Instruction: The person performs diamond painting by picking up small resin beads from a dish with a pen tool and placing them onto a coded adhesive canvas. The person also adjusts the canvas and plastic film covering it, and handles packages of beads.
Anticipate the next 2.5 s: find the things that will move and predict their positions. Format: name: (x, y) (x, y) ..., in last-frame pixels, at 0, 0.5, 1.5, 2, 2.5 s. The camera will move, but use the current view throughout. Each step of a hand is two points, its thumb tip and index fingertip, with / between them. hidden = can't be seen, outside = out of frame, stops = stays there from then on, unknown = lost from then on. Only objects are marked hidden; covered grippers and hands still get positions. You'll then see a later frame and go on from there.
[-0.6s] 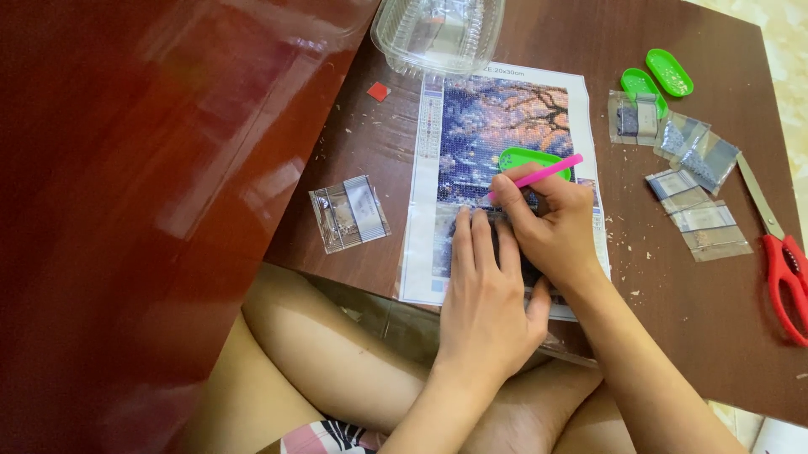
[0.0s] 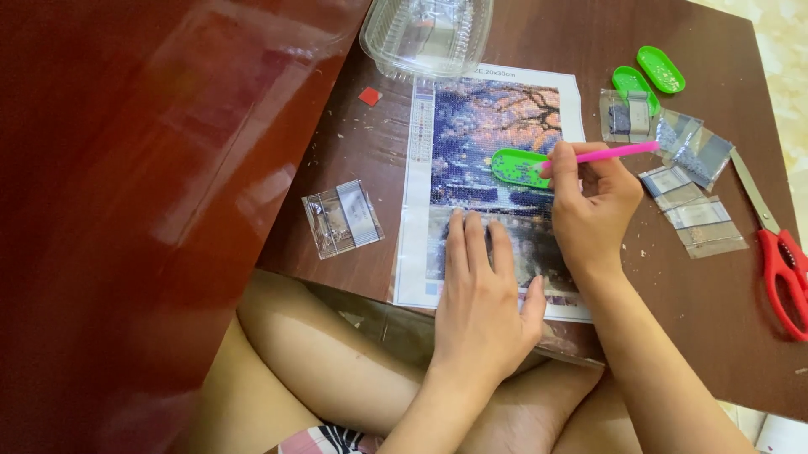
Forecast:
pink diamond painting pen: (600, 155) (581, 152) (536, 184) (513, 182) (575, 167)
right hand: (560, 150)/(553, 154) (544, 150)/(540, 152) (496, 192)/(492, 194) (480, 202)/(482, 198) (529, 174)/(524, 172)

